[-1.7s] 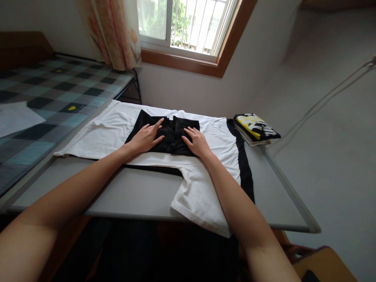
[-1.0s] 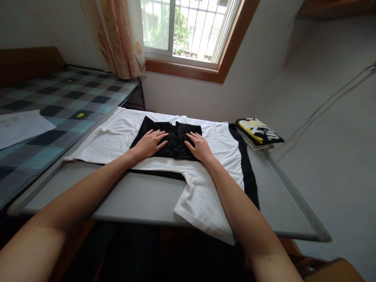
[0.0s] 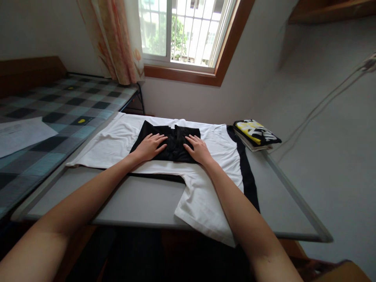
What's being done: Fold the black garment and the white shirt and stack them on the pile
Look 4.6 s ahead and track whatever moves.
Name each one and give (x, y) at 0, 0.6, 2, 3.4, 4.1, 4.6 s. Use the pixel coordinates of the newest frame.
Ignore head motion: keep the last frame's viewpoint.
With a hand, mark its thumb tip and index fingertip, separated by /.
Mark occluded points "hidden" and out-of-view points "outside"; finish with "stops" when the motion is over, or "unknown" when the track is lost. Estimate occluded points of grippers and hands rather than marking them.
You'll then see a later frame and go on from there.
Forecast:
black garment: (170, 143) (169, 143) (190, 143) (172, 137) (238, 115) (252, 127)
left hand: (166, 145)/(168, 138) (159, 133)/(161, 131) (164, 137)/(160, 131) (169, 130)/(173, 117) (165, 136)/(166, 135) (164, 146)/(165, 147)
right hand: (184, 145)/(184, 137) (185, 143)/(184, 135) (209, 129)/(211, 126) (192, 126)/(189, 123) (243, 105)/(241, 96) (246, 131)/(244, 127)

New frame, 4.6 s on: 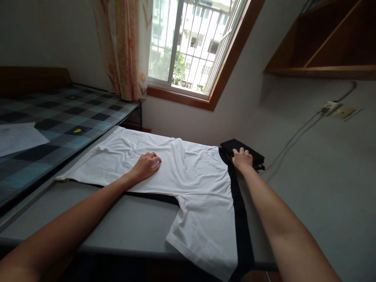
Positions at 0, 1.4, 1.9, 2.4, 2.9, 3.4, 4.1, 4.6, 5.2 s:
left hand: (160, 164)/(160, 165) (160, 164)/(160, 163) (160, 164)/(160, 163) (160, 164)/(160, 163) (159, 164)/(160, 164) (148, 156)/(145, 149) (136, 150)/(130, 144) (129, 151)/(123, 144) (134, 153)/(132, 146)
right hand: (236, 155)/(234, 151) (235, 170)/(235, 149) (238, 161)/(235, 149) (232, 161)/(237, 150) (234, 157)/(236, 149) (198, 166)/(201, 160) stops

